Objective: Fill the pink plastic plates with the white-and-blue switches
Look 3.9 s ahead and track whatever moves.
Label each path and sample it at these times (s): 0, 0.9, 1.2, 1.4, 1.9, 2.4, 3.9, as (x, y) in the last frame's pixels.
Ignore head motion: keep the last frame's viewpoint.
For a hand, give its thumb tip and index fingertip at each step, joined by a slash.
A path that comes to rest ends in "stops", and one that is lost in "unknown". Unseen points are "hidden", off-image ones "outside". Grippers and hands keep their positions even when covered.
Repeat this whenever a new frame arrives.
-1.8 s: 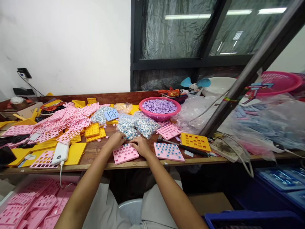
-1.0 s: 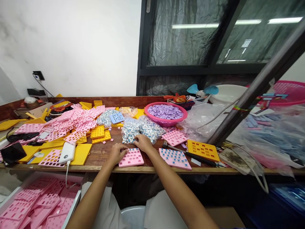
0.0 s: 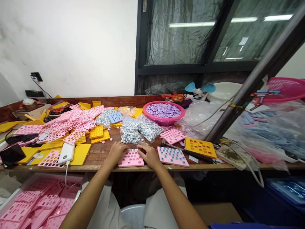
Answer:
left hand: (128, 149)/(130, 150) (129, 150)/(129, 152) (129, 150)/(129, 152) (129, 150)/(129, 151) (132, 141)/(132, 141) (136, 140)/(135, 136) (121, 149)/(125, 146)
right hand: (138, 151)/(135, 148) (140, 152)/(137, 153) (141, 155)/(138, 149) (140, 153)/(137, 148) (136, 142)/(134, 140) (138, 141)/(137, 141) (137, 145)/(134, 144)

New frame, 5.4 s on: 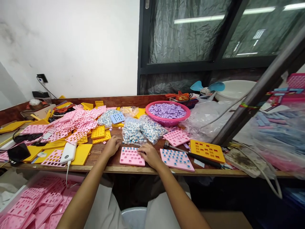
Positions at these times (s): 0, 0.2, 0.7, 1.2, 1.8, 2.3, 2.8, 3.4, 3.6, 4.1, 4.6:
left hand: (121, 143)/(123, 141) (123, 144)/(124, 142) (122, 144)/(123, 143) (126, 151)/(129, 149) (125, 150)/(128, 153) (125, 151)/(128, 153) (126, 148)/(126, 148) (124, 144)/(125, 142) (122, 147)/(123, 146) (126, 155)/(123, 153) (125, 155)/(126, 155)
right hand: (138, 152)/(136, 153) (139, 152)/(137, 153) (138, 153)/(136, 153) (152, 147)/(150, 144) (136, 151)/(135, 150) (135, 151)/(134, 152) (135, 152)/(134, 153) (137, 142)/(134, 141) (135, 141)/(134, 143) (132, 145)/(131, 145) (131, 153)/(128, 152)

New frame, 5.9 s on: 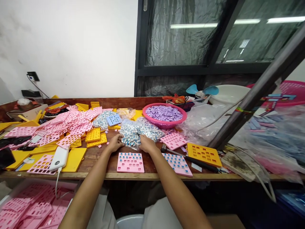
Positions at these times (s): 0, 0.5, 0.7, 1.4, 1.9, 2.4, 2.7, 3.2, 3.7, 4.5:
left hand: (127, 145)/(124, 138) (125, 141)/(125, 137) (125, 140)/(125, 136) (125, 139)/(122, 138) (125, 140)/(124, 138) (126, 141)/(125, 140) (131, 149)/(132, 146) (130, 144)/(131, 141) (122, 161)/(124, 161) (123, 160)/(128, 161)
right hand: (141, 145)/(139, 139) (138, 142)/(134, 136) (137, 143)/(136, 137) (134, 144)/(133, 135) (139, 143)/(137, 138) (146, 150)/(143, 150) (146, 154)/(141, 152) (142, 150)/(140, 151) (134, 154)/(132, 152) (130, 157)/(129, 157)

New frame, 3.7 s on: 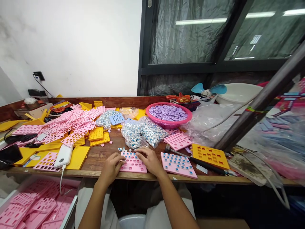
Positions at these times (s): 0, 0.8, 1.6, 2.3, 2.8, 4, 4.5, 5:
left hand: (124, 160)/(126, 160) (125, 159)/(131, 160) (125, 160)/(127, 160) (119, 150)/(121, 148) (120, 161)/(122, 158) (125, 169)/(127, 167) (119, 150)/(124, 150) (114, 151)/(118, 150)
right hand: (136, 153)/(134, 151) (132, 156)/(131, 156) (146, 147)/(144, 145) (148, 150)/(147, 148) (138, 158)/(137, 156) (130, 162)/(127, 161) (132, 166)/(128, 160) (120, 145)/(121, 144)

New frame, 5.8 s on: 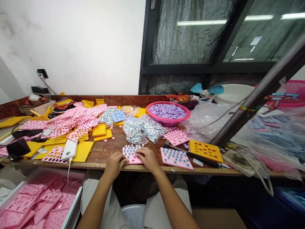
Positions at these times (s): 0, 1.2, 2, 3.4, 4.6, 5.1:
left hand: (127, 159)/(126, 161) (128, 145)/(128, 146) (129, 152)/(131, 152) (134, 156)/(134, 157) (122, 147)/(125, 146) (130, 157)/(134, 157)
right hand: (136, 153)/(134, 154) (136, 147)/(134, 145) unknown

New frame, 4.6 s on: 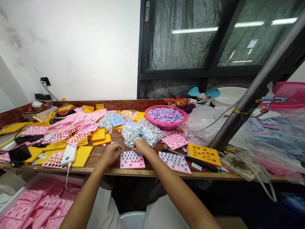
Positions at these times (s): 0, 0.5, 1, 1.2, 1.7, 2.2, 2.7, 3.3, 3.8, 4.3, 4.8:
left hand: (120, 151)/(123, 150) (127, 162)/(131, 162) (129, 165)/(136, 164) (130, 165)/(136, 165) (130, 165)/(135, 163) (129, 166)/(132, 164) (130, 166)/(131, 166) (129, 170)/(131, 162) (134, 144)/(135, 143) (133, 146)/(132, 144) (134, 156)/(134, 156)
right hand: (133, 149)/(134, 149) (136, 148)/(137, 149) (136, 151)/(139, 149) (137, 148)/(139, 148) (140, 160)/(140, 161) (143, 160)/(139, 160) (139, 169)/(138, 161) (144, 152)/(142, 151) (143, 162)/(141, 160) (142, 166)/(139, 166) (141, 165)/(139, 165)

